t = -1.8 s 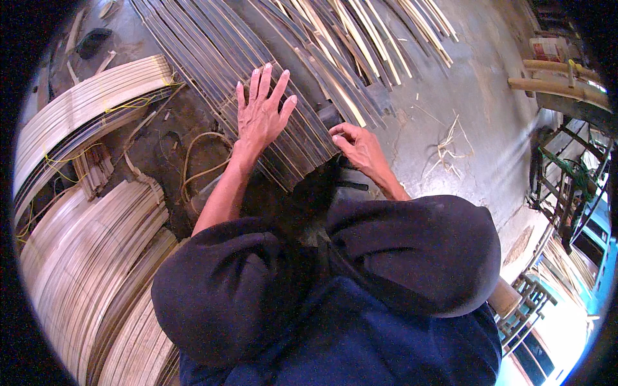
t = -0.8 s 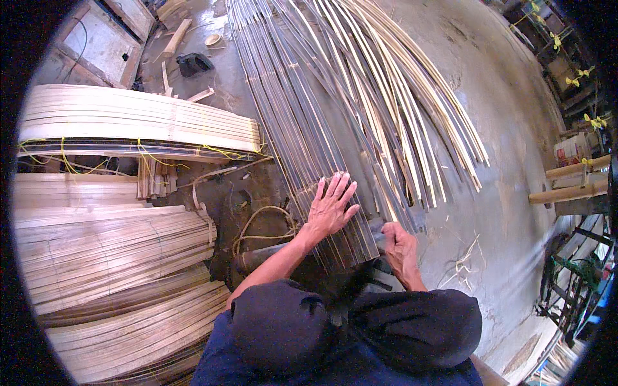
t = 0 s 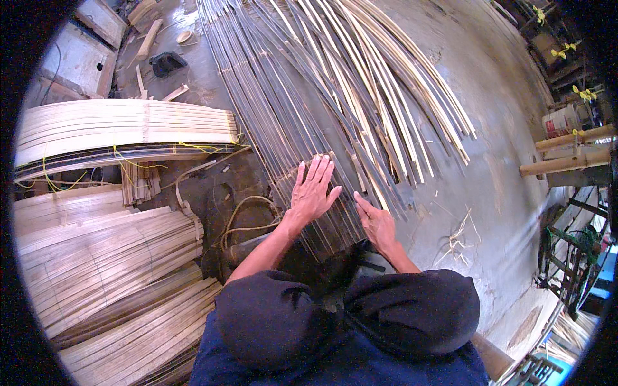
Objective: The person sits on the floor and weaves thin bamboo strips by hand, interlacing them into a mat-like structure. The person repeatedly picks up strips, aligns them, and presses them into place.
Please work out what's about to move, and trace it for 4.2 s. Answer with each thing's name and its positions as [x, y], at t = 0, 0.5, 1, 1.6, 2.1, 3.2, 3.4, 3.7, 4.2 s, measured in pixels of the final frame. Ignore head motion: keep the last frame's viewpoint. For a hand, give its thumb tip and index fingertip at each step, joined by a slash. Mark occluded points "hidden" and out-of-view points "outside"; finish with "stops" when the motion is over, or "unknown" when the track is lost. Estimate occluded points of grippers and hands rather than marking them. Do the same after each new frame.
long dark bamboo strip: [312, 114] [315, 118] [325, 144] [326, 150] [328, 150] [322, 150] [324, 154] [325, 153] [329, 152]
left hand: [339, 189]/[331, 162] [340, 188]/[331, 162] [337, 186]/[336, 164] [336, 186]/[337, 162] [336, 185]/[332, 158] [328, 183]/[322, 159] [324, 185]/[314, 160] [325, 184]/[313, 157] [329, 182]/[318, 157]
right hand: [359, 209]/[356, 194] [358, 206]/[357, 194] [362, 214]/[361, 199] [370, 228]/[365, 226] [369, 231]/[368, 227] [355, 220]/[355, 204] [345, 224]/[343, 207] [348, 221]/[345, 206] [361, 238]/[362, 238]

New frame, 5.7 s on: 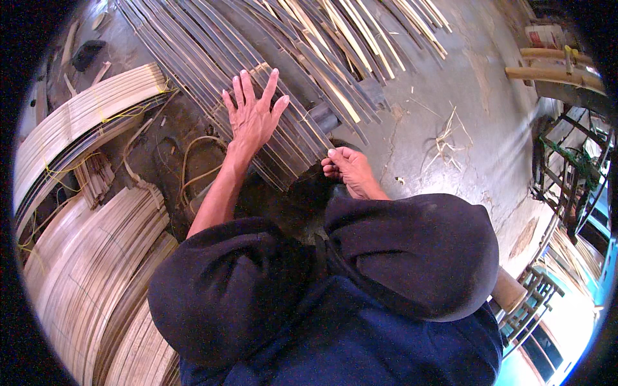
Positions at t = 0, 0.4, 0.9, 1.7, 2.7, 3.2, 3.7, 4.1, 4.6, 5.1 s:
long dark bamboo strip: hidden hidden hidden hidden [288, 28] [267, 15] outside [243, 7] [227, 18] [229, 23]
right hand: [331, 150]/[327, 157] [348, 133]/[338, 135] [346, 135]/[340, 141] [358, 127]/[371, 125] [319, 74]/[324, 81] [323, 80]/[330, 79] [348, 59]/[349, 73] [322, 94]/[325, 95] [309, 105]/[308, 86] [302, 96]/[299, 81]

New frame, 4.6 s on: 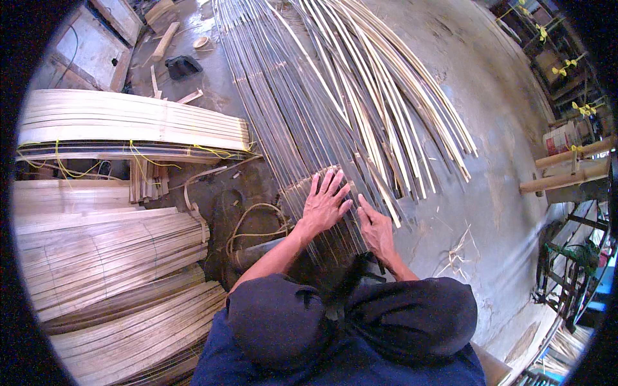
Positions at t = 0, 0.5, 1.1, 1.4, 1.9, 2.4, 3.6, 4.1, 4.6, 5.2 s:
long dark bamboo strip: [318, 118] [317, 122] [342, 160] [343, 167] [339, 166] [336, 169] [339, 164] stops
left hand: [350, 202]/[349, 184] [349, 202]/[347, 182] [346, 201]/[349, 178] [347, 200]/[350, 177] [346, 199]/[332, 169] [334, 200]/[330, 171] [337, 197]/[326, 170] stops
right hand: [359, 211]/[362, 195] [355, 202]/[355, 189] [363, 195]/[362, 191] [378, 244]/[377, 246] [373, 244]/[372, 244] [363, 248]/[364, 247] [351, 233]/[350, 216] [355, 240]/[353, 228] [358, 252]/[353, 258] [355, 250]/[354, 256]

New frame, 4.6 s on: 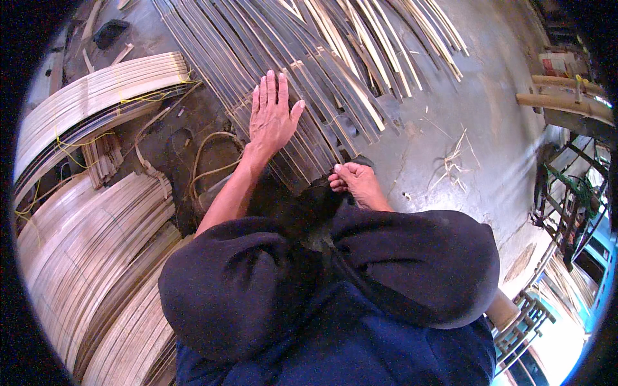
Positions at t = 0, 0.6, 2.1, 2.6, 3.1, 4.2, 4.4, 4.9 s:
long dark bamboo strip: hidden hidden hidden hidden hidden [296, 16] [295, 12] outside
left hand: [301, 102]/[283, 74] [305, 104]/[286, 75] [313, 104]/[309, 79] [319, 109]/[320, 83] [326, 109]/[319, 83] [336, 115]/[330, 85] unknown
right hand: [337, 166]/[333, 173] [333, 165]/[333, 171] [366, 146]/[360, 150] [362, 142]/[358, 146] [362, 143]/[360, 145] [371, 118]/[373, 135] [352, 97]/[358, 110] [357, 70]/[354, 77]

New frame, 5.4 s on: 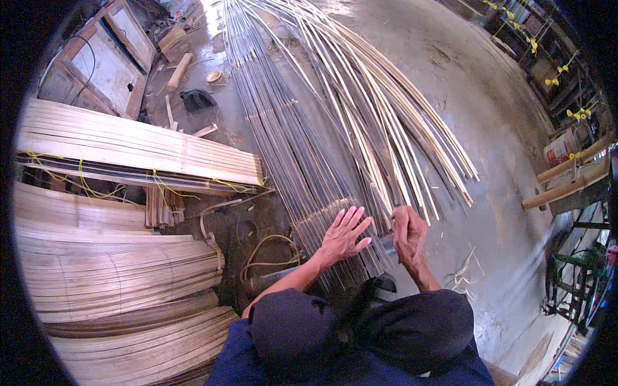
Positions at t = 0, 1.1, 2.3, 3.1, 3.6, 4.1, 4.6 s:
long dark bamboo strip: [361, 130] [340, 151] [367, 194] [360, 196] hidden hidden hidden
right hand: [392, 215]/[389, 224] [376, 230]/[377, 220] [392, 237]/[391, 230] [394, 265]/[392, 266] [398, 257]/[407, 244] [391, 218]/[390, 229] [383, 235]/[384, 220]

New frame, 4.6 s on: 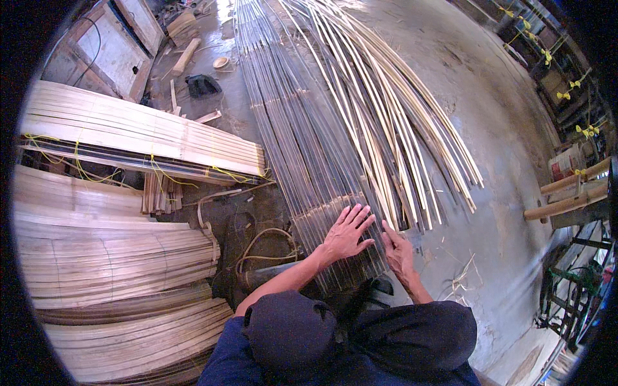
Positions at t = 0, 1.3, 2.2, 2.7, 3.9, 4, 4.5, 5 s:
long dark bamboo strip: [343, 135] [367, 189] [362, 195] [363, 197] [324, 98] [318, 100] [325, 94] [321, 111]
left hand: [373, 241]/[372, 214] [366, 235]/[374, 214] [360, 230]/[355, 205] [352, 227]/[349, 204] [351, 228]/[342, 202] stops
right hand: [382, 235]/[384, 219] [393, 261]/[394, 257] [383, 269]/[385, 268] [377, 272]/[379, 271] [381, 251]/[378, 257] [377, 253]/[375, 259] [386, 250]/[382, 256] [377, 262]/[375, 263]

